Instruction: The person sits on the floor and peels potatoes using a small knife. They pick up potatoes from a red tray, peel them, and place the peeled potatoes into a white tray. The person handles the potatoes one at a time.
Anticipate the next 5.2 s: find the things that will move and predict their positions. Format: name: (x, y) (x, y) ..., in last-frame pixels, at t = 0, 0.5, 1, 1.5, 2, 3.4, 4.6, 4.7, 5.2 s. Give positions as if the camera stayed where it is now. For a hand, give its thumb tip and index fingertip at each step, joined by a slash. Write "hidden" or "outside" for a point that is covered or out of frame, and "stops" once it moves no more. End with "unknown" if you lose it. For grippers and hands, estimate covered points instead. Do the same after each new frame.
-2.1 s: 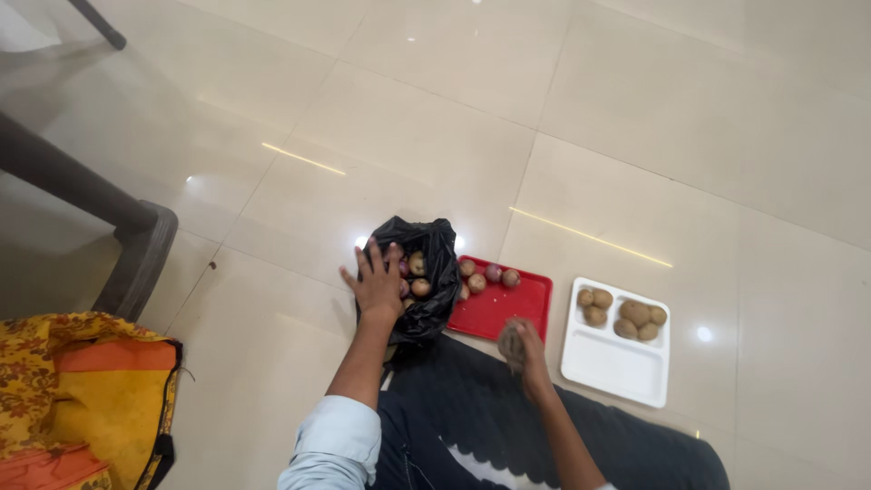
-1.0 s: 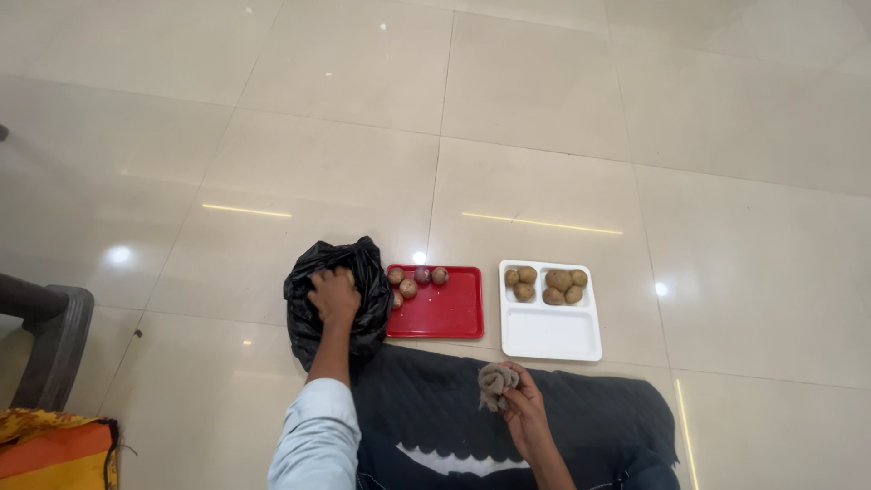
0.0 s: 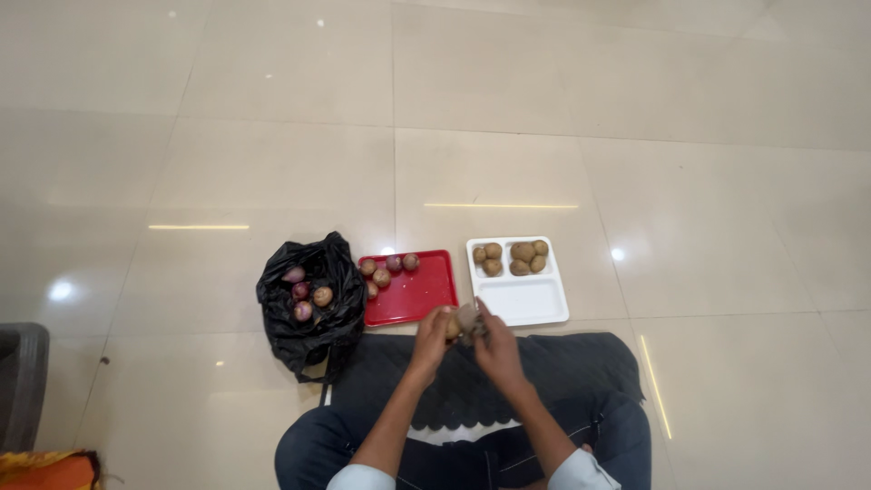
light brown potato: (450, 325) (438, 307) (478, 322) (469, 316) (478, 329) (473, 324) (504, 347) (495, 338) (496, 345)
small grey cloth: (468, 318) (440, 319) (493, 316) (471, 328) (489, 322) (482, 332) (520, 340) (505, 354) (513, 341)
left hand: (446, 307)/(458, 309) (423, 299)/(437, 301) (466, 309)/(479, 307) (461, 305)/(475, 315) (470, 310)/(480, 316) (465, 311)/(480, 321) (489, 327)/(504, 335) (485, 323)/(501, 332) (484, 322)/(498, 330)
right hand: (480, 338)/(473, 306) (459, 324)/(444, 307) (500, 329)/(488, 310) (491, 340)/(479, 323) (493, 335)/(487, 320) (491, 347)/(484, 329) (520, 352)/(515, 336) (512, 363)/(504, 344) (521, 346)/(509, 331)

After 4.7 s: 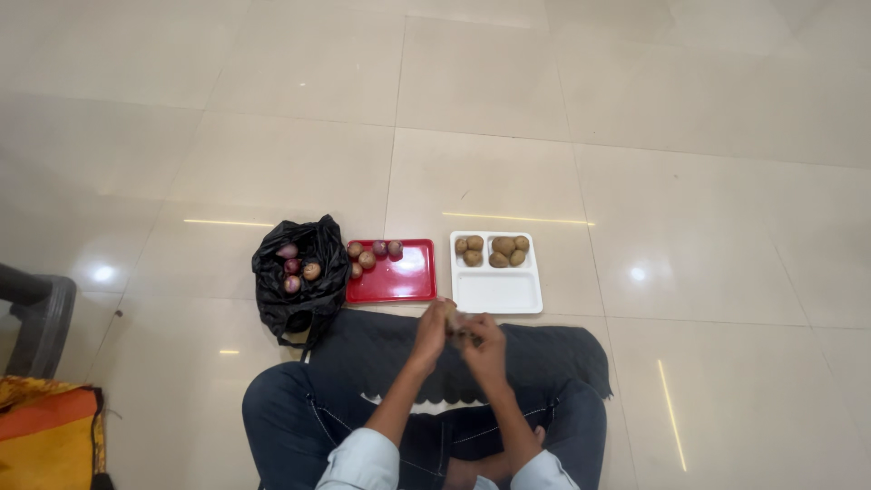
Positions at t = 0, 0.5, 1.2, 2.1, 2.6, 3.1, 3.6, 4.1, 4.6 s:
small grey cloth: (459, 327) (466, 316) (464, 299) (462, 305) (447, 311) (459, 299) (436, 313) (459, 300) (441, 310)
right hand: (465, 335)/(457, 318) (473, 321)/(462, 307) (470, 310)/(461, 296) (470, 314)/(460, 297) (459, 324)/(447, 306) (465, 313)/(456, 296) (453, 322)/(442, 308) (464, 312)/(456, 300) (455, 316)/(443, 300)

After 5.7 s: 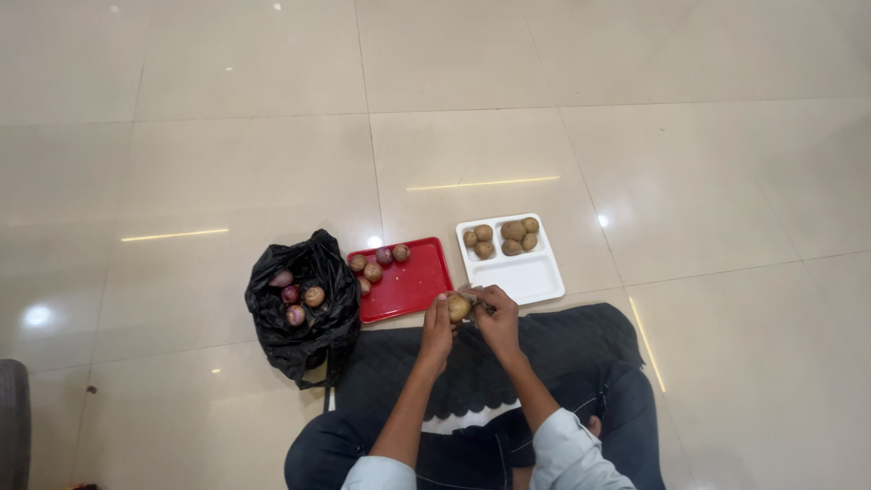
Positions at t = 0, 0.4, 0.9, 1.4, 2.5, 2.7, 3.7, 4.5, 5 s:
light brown potato: (457, 308) (445, 302) (448, 313) (447, 299) (446, 306) (447, 303) (447, 302) (448, 303) (439, 305)
small grey cloth: (470, 297) (458, 306) (455, 306) (450, 317) (453, 307) (456, 306) (458, 304) (456, 306) (447, 307)
right hand: (477, 307)/(464, 295) (470, 313)/(455, 303) (467, 313)/(452, 298) (463, 324)/(448, 309) (462, 314)/(457, 302) (464, 316)/(456, 297) (468, 320)/(456, 303) (476, 311)/(462, 294) (473, 316)/(458, 302)

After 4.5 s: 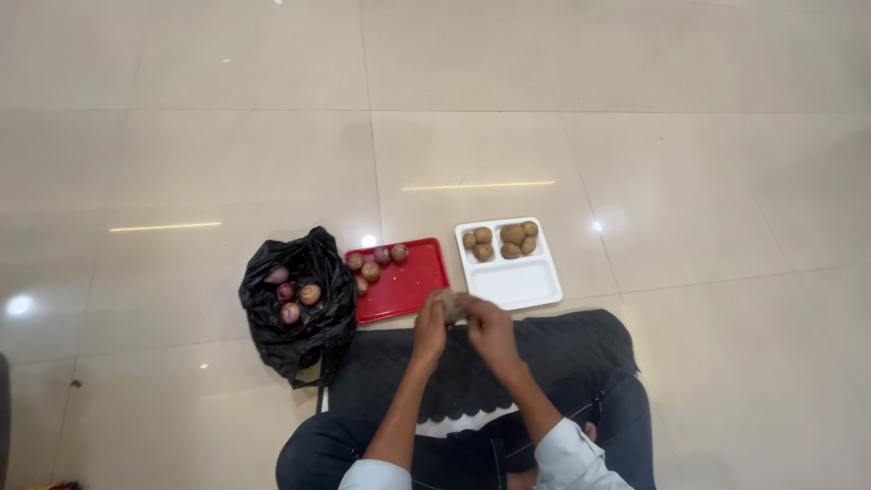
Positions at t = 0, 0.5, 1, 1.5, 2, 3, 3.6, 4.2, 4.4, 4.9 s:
right hand: (475, 312)/(460, 295) (471, 317)/(457, 302) (474, 312)/(461, 295) (468, 320)/(455, 305) (470, 316)/(457, 300) (456, 318)/(453, 305) (454, 321)/(454, 305) (466, 316)/(461, 309) (461, 321)/(455, 309) (471, 317)/(464, 304)

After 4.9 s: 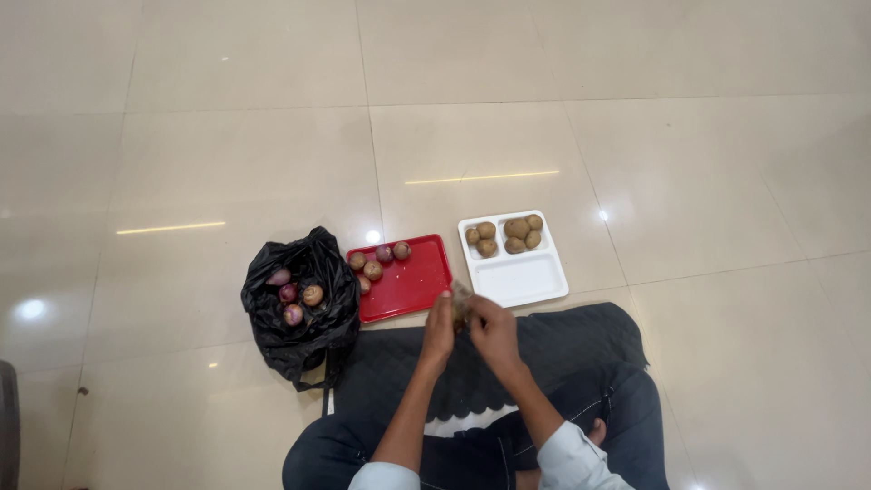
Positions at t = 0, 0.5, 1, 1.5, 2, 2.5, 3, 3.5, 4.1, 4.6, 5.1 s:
light brown potato: (457, 314) (445, 308) (457, 316) (448, 309) (459, 316) (447, 306) (461, 311) (448, 303) stops
small grey cloth: (461, 299) (450, 307) (459, 302) (453, 309) (467, 304) (452, 307) (474, 299) (453, 313) (470, 316) (463, 317) (454, 315)

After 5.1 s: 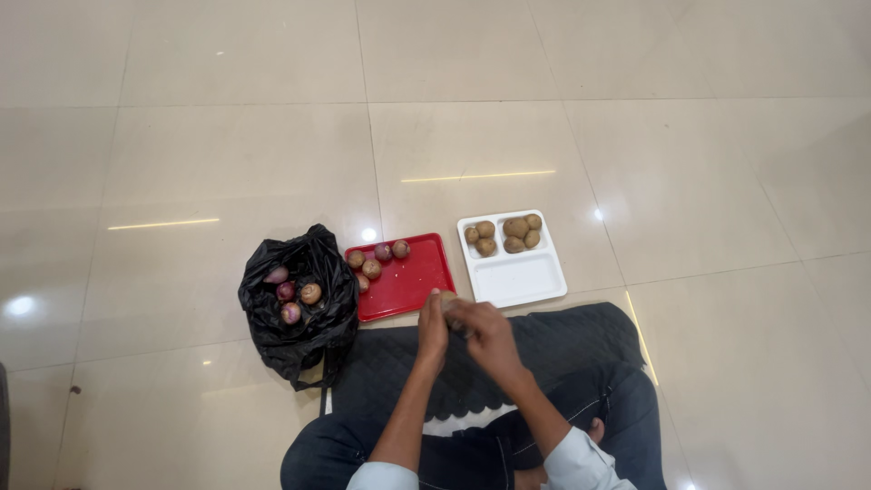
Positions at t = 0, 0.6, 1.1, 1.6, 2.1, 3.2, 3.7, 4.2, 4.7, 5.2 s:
light brown potato: (448, 299) (455, 312) (457, 310) (452, 306) (459, 310) (457, 305) (451, 303) (459, 312) (449, 307) (463, 314)
small grey cloth: (455, 314) (465, 312) (465, 312) (467, 311) (466, 308) (471, 308) (463, 317) (470, 306) (458, 321) (472, 309)
right hand: (475, 327)/(454, 307) (483, 324)/(463, 301) (484, 320)/(466, 298) (482, 323)/(466, 302) (483, 318)/(465, 298) (480, 317)/(465, 294) (480, 327)/(462, 308) (481, 316)/(470, 294) (469, 327)/(457, 308) (485, 316)/(469, 295)

